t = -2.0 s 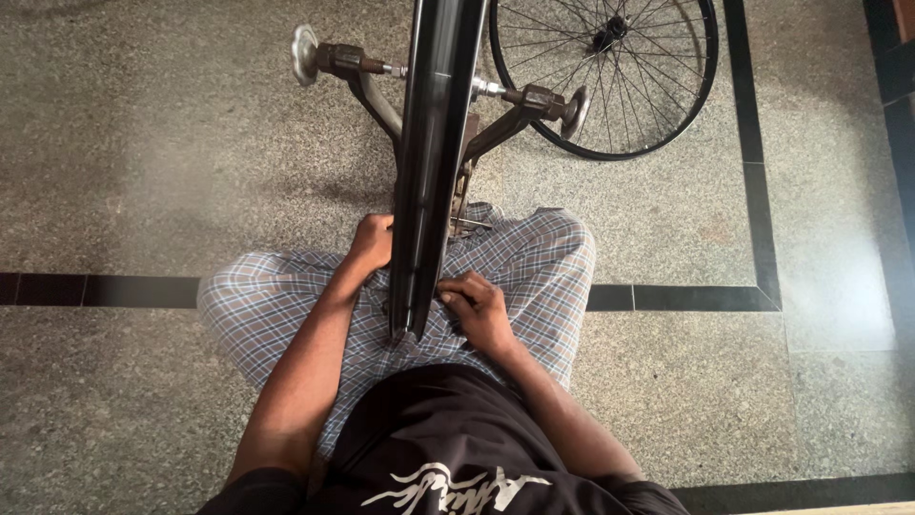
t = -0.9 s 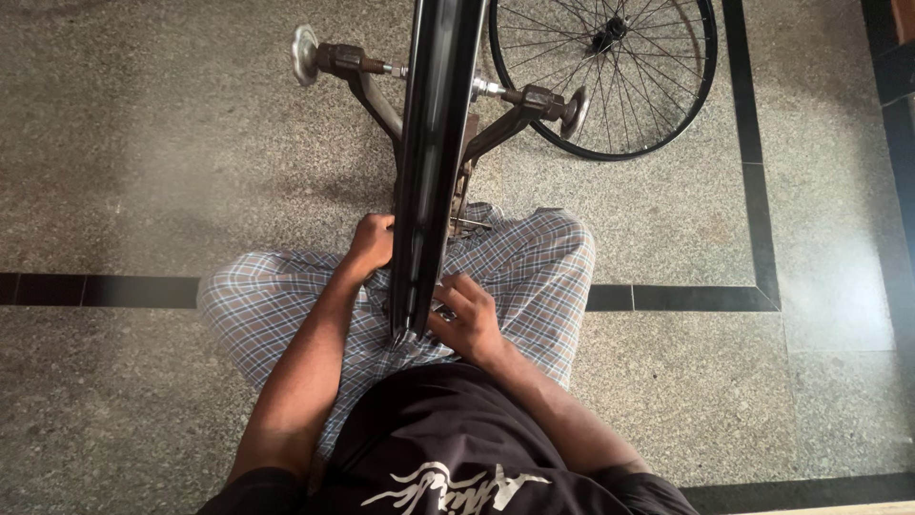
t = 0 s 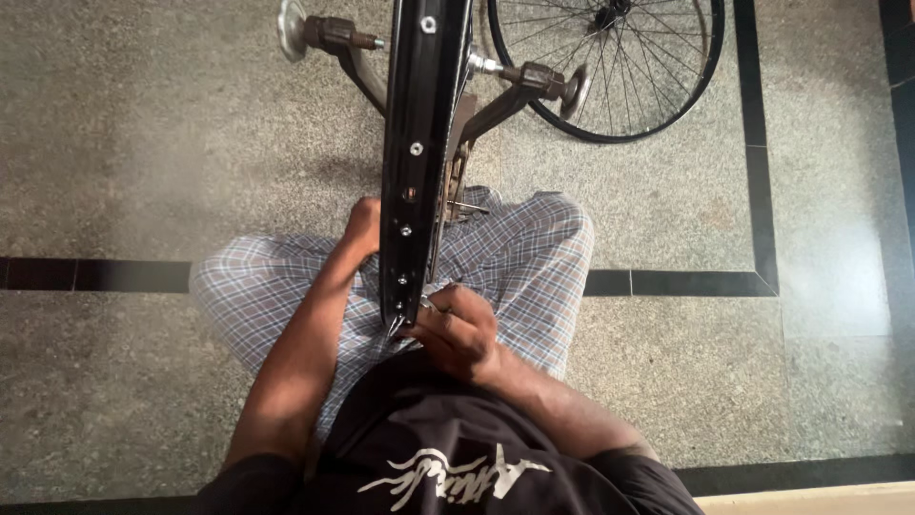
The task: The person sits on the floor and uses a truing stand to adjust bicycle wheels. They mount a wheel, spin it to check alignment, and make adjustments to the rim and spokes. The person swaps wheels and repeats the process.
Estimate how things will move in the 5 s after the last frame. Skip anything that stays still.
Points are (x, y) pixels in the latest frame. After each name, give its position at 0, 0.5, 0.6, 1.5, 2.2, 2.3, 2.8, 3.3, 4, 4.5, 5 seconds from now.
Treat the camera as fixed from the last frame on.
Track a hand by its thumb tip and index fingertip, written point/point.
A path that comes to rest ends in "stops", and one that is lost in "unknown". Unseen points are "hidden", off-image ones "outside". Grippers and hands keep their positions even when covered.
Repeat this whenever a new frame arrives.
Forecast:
black spoked bicycle wheel: (425, 114) (406, 114) (404, 113) (483, 40) (488, 40) (496, 42) (501, 41) (469, 57) (473, 65) (475, 61) (485, 58)
small metal spoke wrench: (427, 303) (471, 265) (464, 259) hidden hidden hidden (514, 110) (478, 171) hidden hidden hidden
left hand: (409, 225)/(400, 221) (409, 249)/(411, 249) (407, 266)/(406, 266) (431, 270)/(409, 209) (426, 281)/(404, 230) (434, 269)/(415, 217) (431, 296)/(425, 266) (433, 241)/(409, 182) (436, 249)/(412, 184) (419, 274)/(403, 221) (412, 295)/(399, 226)
right hand: (402, 330)/(419, 319) (475, 270)/(475, 262) (464, 268)/(467, 262) (459, 203)/(443, 155) (462, 232)/(467, 193) (430, 197)/(459, 142) (500, 108)/(502, 87) (480, 184)/(465, 153) (385, 162)/(449, 173) (455, 219)/(460, 211) (455, 238)/(421, 205)

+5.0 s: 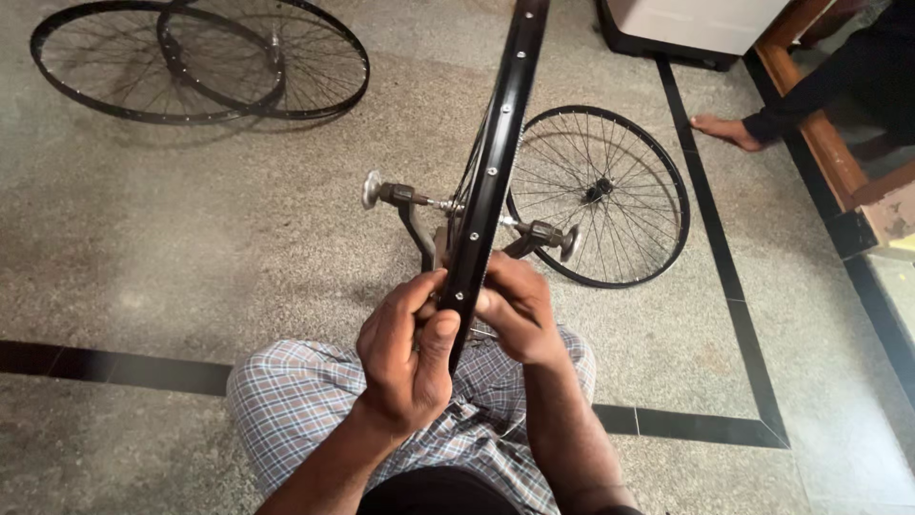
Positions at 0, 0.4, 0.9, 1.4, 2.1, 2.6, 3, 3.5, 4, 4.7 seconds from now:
left hand: (447, 316)/(439, 274) (437, 317)/(428, 276) (457, 305)/(458, 263) (449, 298)/(445, 248) (448, 301)/(439, 251) (457, 275)/(458, 230) (459, 274)/(465, 230) (464, 277)/(462, 231) (463, 280)/(468, 238) (459, 294)/(457, 241)
right hand: (473, 293)/(449, 270) (436, 298)/(483, 289) (501, 284)/(507, 267) (471, 318)/(467, 295) (467, 281)/(444, 269) (472, 270)/(469, 254) (470, 304)/(465, 287) (464, 301)/(470, 274) (480, 294)/(474, 272) (463, 267)/(447, 278)

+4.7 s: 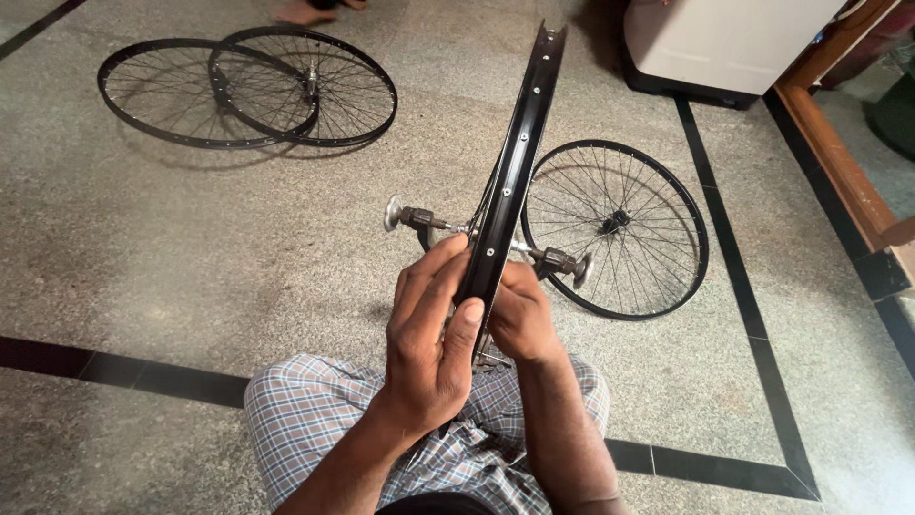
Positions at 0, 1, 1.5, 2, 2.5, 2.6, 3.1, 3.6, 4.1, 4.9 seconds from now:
black spoked bicycle wheel: (502, 212) (499, 211) (505, 215) (505, 206) (486, 252) (492, 238) (483, 251) stops
small metal spoke wrench: hidden hidden hidden hidden (534, 317) (543, 323) (506, 321) hidden hidden hidden
left hand: (474, 302)/(473, 254) (475, 276)/(477, 229) (481, 277)/(487, 232) (476, 284)/(480, 237) (515, 163)/(517, 98) (512, 178)/(519, 114) (409, 345)/(410, 350) (410, 358)/(411, 354) (418, 370)/(415, 368) (434, 397)/(437, 370)
right hand: (478, 281)/(463, 292) (492, 290)/(486, 273) (494, 304)/(487, 282) (504, 261)/(478, 266) (564, 312)/(542, 312) (561, 301)/(549, 304) (505, 313)/(503, 308) (484, 312)/(491, 297) (485, 307)/(492, 305) (493, 308)/(493, 299)

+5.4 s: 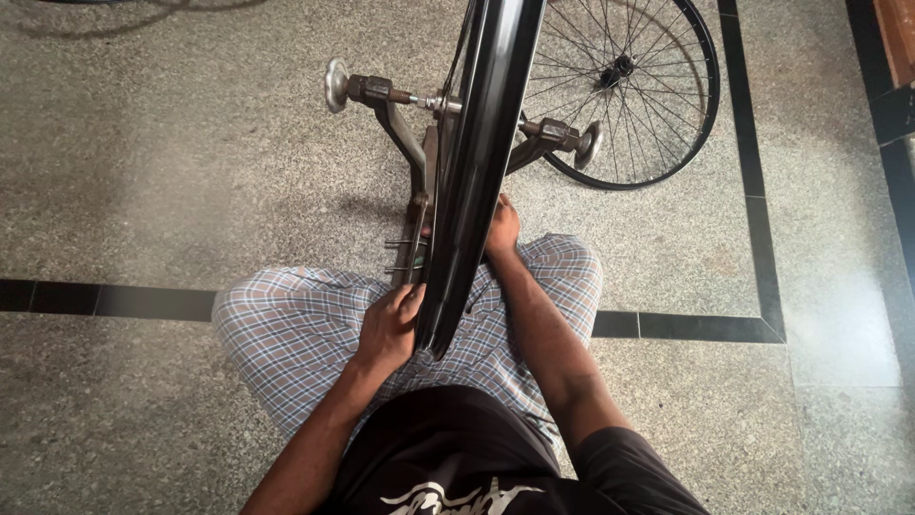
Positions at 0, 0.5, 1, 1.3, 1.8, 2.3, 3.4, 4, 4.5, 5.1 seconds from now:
left hand: (415, 303)/(421, 283) (426, 307)/(424, 283) (421, 305)/(424, 280) (421, 304)/(424, 280) (421, 306)/(426, 280) (417, 303)/(424, 276) (422, 326)/(419, 331) (431, 346)/(420, 342) (426, 311)/(430, 307) (423, 342)/(413, 317)
right hand: (483, 207)/(482, 201) (483, 206)/(483, 200) (481, 206)/(483, 202) (483, 205)/(484, 199) (482, 204)/(483, 197) (483, 205)/(484, 194) (482, 203)/(486, 200) (474, 202)/(486, 205) (482, 204)/(485, 205) (516, 244)/(514, 249)

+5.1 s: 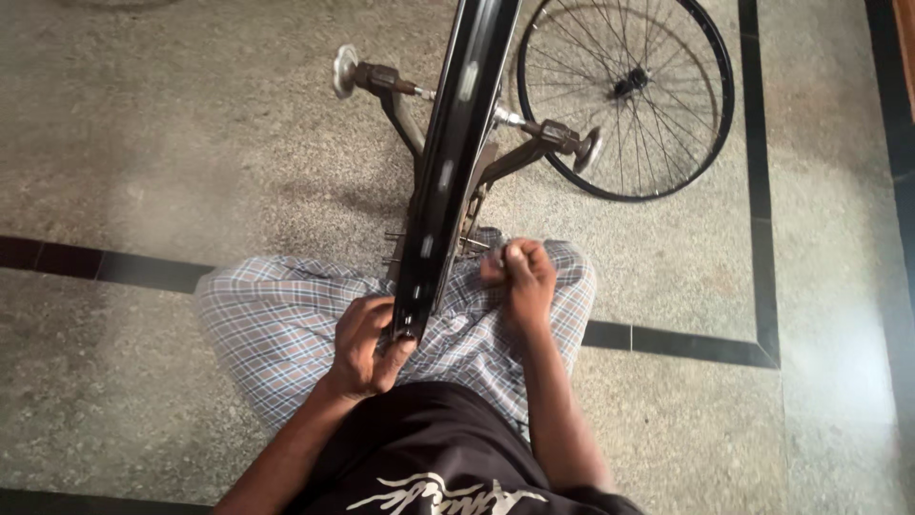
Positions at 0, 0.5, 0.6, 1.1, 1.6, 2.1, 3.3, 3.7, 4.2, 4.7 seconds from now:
black spoked bicycle wheel: (452, 150) (429, 126) (438, 125) (488, 120) (510, 108) (491, 116) (484, 111) (500, 119) (485, 115) (487, 120)
left hand: (410, 337)/(402, 313) (396, 315)/(396, 283) (405, 303)/(396, 254) (435, 262)/(428, 194) (458, 235)/(446, 158) (409, 231)/(426, 157) (436, 255)/(442, 184) (442, 263)/(421, 180) (437, 262)/(422, 187) (434, 268)/(415, 190)
right hand: (511, 248)/(508, 252) (435, 306)/(449, 286) (417, 284)/(435, 272) (460, 250)/(439, 229) (439, 221)/(481, 232) (469, 213)/(451, 182) (456, 222)/(459, 208) (460, 276)/(443, 220) (421, 238)/(464, 242) (452, 266)/(434, 220)

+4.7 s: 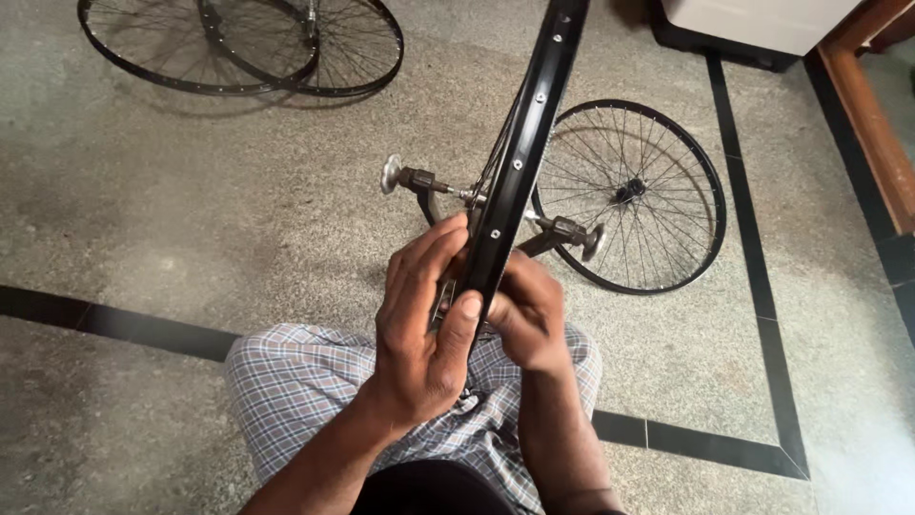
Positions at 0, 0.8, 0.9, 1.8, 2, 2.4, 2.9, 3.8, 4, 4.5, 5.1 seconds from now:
left hand: (470, 291)/(459, 229) (471, 298)/(457, 238) (467, 303)/(459, 242) (450, 291)/(466, 244) (449, 292)/(464, 243) (477, 309)/(464, 250) (489, 272)/(485, 213) (471, 266)/(481, 222) stops
right hand: (480, 299)/(467, 260) (452, 276)/(492, 284) (461, 286)/(489, 288) (517, 305)/(500, 278) (514, 285)/(492, 268) (505, 267)/(490, 265) (528, 250)/(514, 232) (527, 271)/(508, 244) (517, 255)/(489, 241) (529, 276)/(506, 252) (523, 246)/(495, 231)

